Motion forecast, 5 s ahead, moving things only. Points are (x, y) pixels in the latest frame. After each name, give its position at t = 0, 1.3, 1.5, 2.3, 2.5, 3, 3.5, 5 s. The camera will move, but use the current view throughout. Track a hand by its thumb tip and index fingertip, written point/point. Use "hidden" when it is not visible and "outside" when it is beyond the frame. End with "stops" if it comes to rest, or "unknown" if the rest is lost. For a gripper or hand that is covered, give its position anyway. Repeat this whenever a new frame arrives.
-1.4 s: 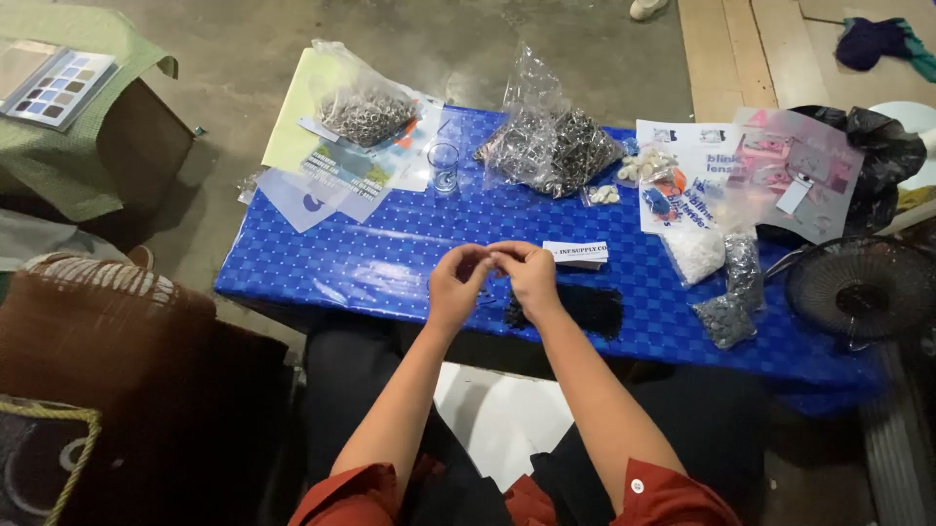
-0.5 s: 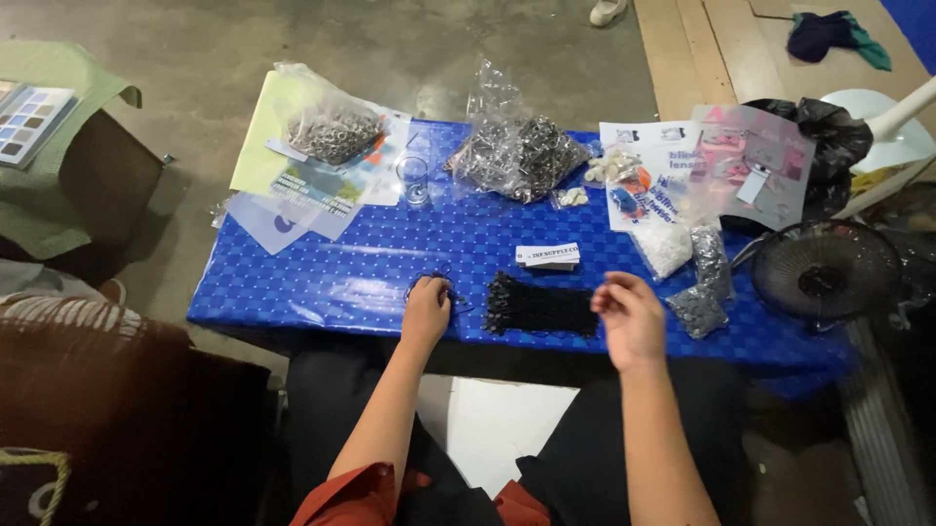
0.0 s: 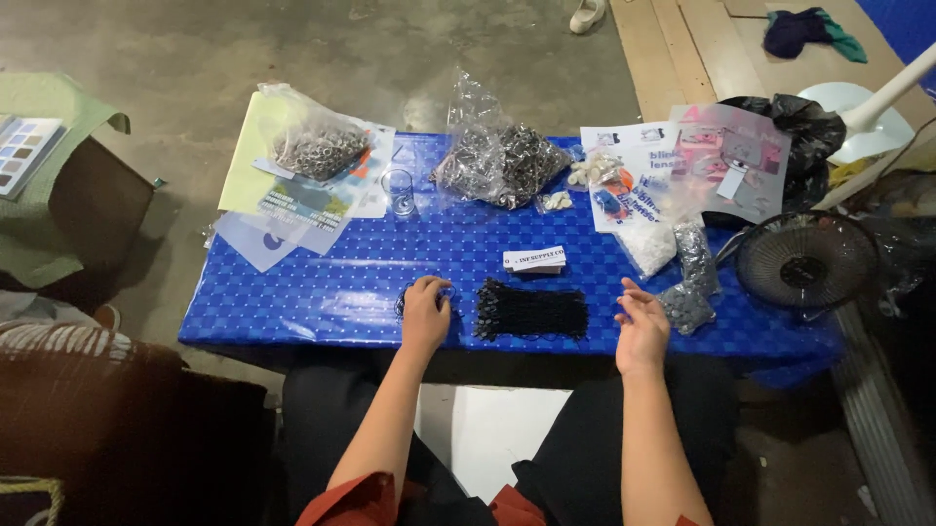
black tag string: hidden hidden hidden hidden hidden (431, 274) (442, 259) (458, 269)
left hand: (443, 299)/(449, 288) (477, 305)/(479, 296) (485, 302)/(488, 292) (443, 309)/(448, 305) (447, 312)/(449, 309) (424, 270)/(427, 261) (436, 241)/(442, 238) (443, 257)/(448, 256)
right hand: (626, 297)/(629, 294) (572, 309)/(569, 307) (584, 306)/(581, 305) (581, 304)/(578, 298) (581, 306)/(579, 298) (559, 303)/(546, 305) (557, 304)/(546, 304) (471, 294)/(459, 295)

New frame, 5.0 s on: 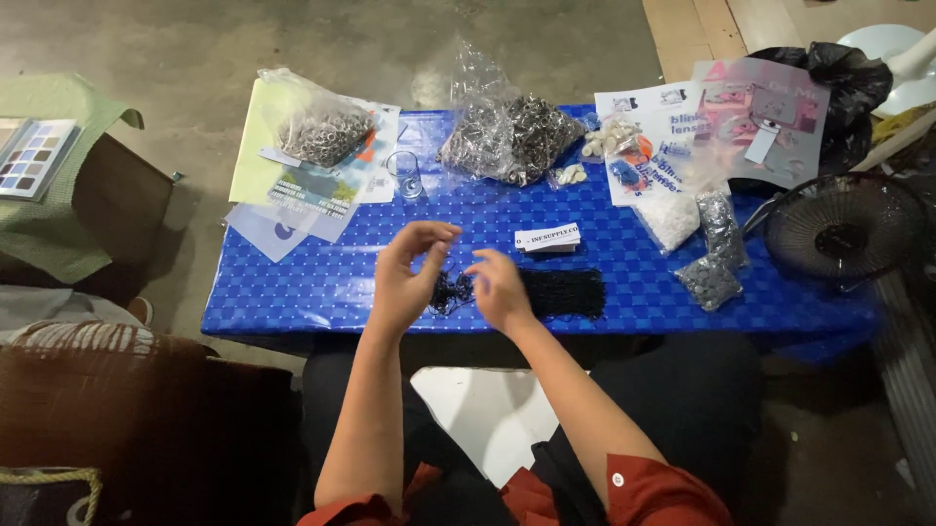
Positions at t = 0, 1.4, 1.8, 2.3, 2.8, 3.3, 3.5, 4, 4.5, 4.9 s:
black tag string: (464, 251) (544, 269) hidden hidden hidden hidden hidden hidden hidden hidden
left hand: (445, 241)/(449, 240) (494, 272)/(496, 269) (448, 266)/(453, 261) (462, 282)/(464, 278) (464, 281)/(467, 280) (475, 297)/(482, 289) (479, 298)/(484, 292) (458, 300)/(463, 297) (475, 304)/(480, 300) (475, 305)/(481, 302)
right hand: (481, 275)/(469, 276) (590, 277)/(594, 283) (597, 272)/(598, 273) (597, 274)/(598, 272) (584, 266)/(580, 264) (484, 297)/(482, 290) (485, 299)/(486, 294) (514, 286)/(512, 288) (474, 318)/(470, 290) (482, 316)/(473, 300)

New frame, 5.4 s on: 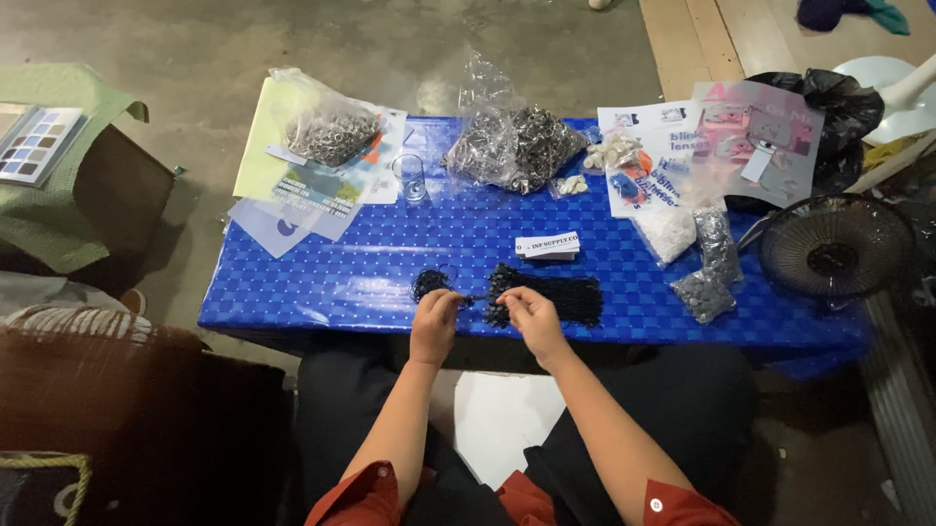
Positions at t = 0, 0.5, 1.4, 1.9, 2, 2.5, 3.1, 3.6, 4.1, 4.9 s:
tangled clump of black strings: (431, 286) (443, 292) (449, 297) (445, 289) stops
black tag string: (480, 298) (475, 290) (459, 268) (453, 268) (446, 265) (441, 261) (432, 257) (433, 256) (472, 253) (530, 265)
left hand: (456, 300)/(462, 297) (439, 297)/(442, 282) (453, 271)/(452, 270) (434, 272)/(434, 273) (414, 267)/(416, 267) (396, 260)/(398, 259) (354, 247)/(356, 245) (358, 243)/(362, 240) (435, 281)/(434, 262) (496, 276)/(494, 274)
right hand: (509, 298)/(498, 300) (511, 295)/(500, 290) (474, 270)/(469, 251) (469, 267)/(469, 267) (476, 266)/(478, 266) (481, 261)/(477, 261) (495, 264)/(491, 266) (495, 263)/(492, 264) (482, 248)/(480, 246) (577, 253)/(576, 254)

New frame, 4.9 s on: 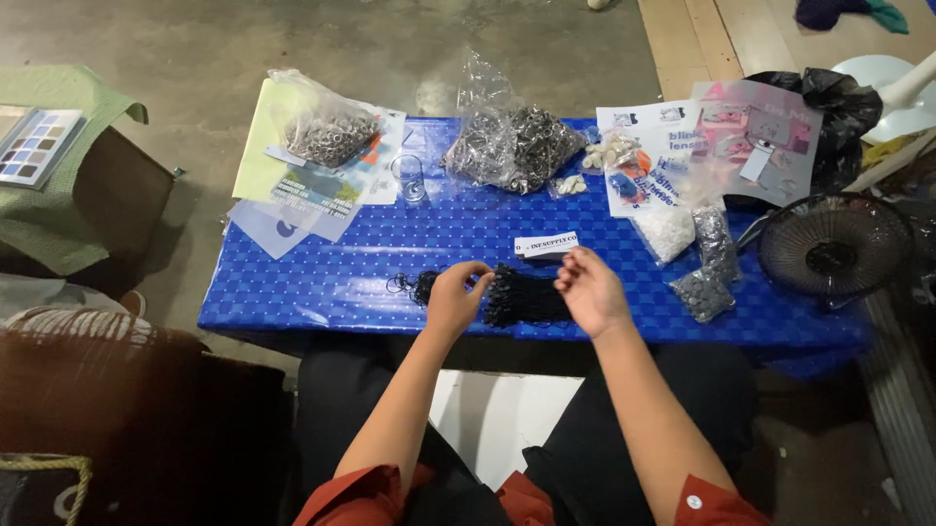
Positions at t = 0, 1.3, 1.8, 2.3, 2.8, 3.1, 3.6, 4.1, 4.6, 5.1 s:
tangled clump of black strings: (424, 288) (424, 288) (424, 288) (424, 288) (424, 288) (446, 301) (444, 289) stops
black tag string: hidden hidden hidden (459, 271) (460, 261) (453, 255) (455, 254) (542, 270) (551, 303) hidden
left hand: (493, 275)/(492, 274) (451, 288)/(453, 286) (465, 302)/(465, 298) (459, 280)/(455, 276) (456, 267)/(454, 262) (450, 246)/(448, 245) (436, 235)/(432, 237) (489, 278)/(488, 274) (500, 305)/(502, 301) (461, 293)/(462, 286)
right hand: (574, 253)/(573, 253) (603, 278)/(602, 274) (594, 279)/(590, 274) (468, 283)/(462, 271) (451, 269)/(453, 267) (454, 260)/(454, 260) (471, 263)/(470, 262) (595, 264)/(596, 266) (603, 302)/(602, 304) (608, 301)/(605, 296)

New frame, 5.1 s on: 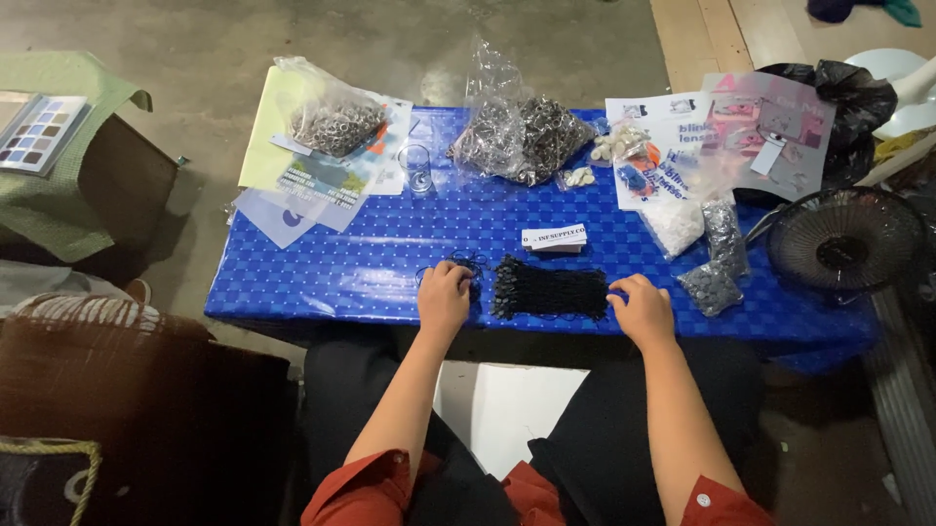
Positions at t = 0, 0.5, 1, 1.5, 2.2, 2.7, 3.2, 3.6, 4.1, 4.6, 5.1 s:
black tag string: hidden hidden (441, 241) (473, 237) (540, 269) (562, 274) (553, 270) (554, 272) hidden hidden hidden
left hand: (466, 285)/(467, 278) (452, 266)/(451, 264) (436, 240)/(443, 224) (459, 236)/(466, 224) (506, 258)/(508, 249) (512, 270)/(511, 266) (504, 274)/(504, 272) (506, 276)/(505, 274) (454, 279)/(453, 268) (443, 259)/(439, 254) (441, 253)/(442, 246)
right hand: (613, 295)/(610, 290) (608, 293)/(606, 291) (601, 283)/(599, 282) (487, 261)/(483, 248) (574, 280)/(574, 283) (612, 279)/(614, 279) (600, 272)/(600, 270) (599, 272)/(600, 270) (611, 268)/(611, 268) (614, 267)/(611, 266) (553, 275)/(549, 275)

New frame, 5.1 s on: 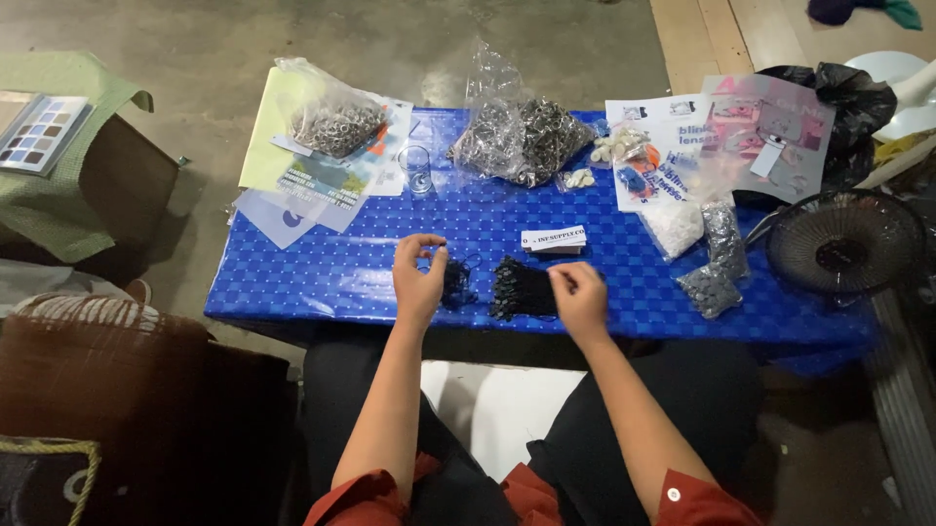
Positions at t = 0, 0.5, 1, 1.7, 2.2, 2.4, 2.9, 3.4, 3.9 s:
black tag string: (446, 254) (454, 257) (505, 252) (556, 264) (555, 266) hidden hidden hidden hidden
black tag string: hidden hidden hidden hidden hidden hidden hidden (463, 268) (499, 288)
left hand: (442, 250)/(443, 243) (450, 256)/(451, 249) (452, 245)/(448, 236) (505, 270)/(506, 264) (502, 271)/(503, 262) (473, 273)/(477, 265) (443, 271)/(444, 267) (463, 269)/(466, 262) (496, 291)/(499, 285)
right hand: (554, 273)/(550, 273) (459, 265)/(450, 257) (556, 261)/(555, 261) (608, 265)/(602, 260) (609, 269)/(605, 262) (613, 268)/(609, 262) (612, 264)/(603, 262) (550, 272)/(542, 270) (499, 300)/(497, 284)

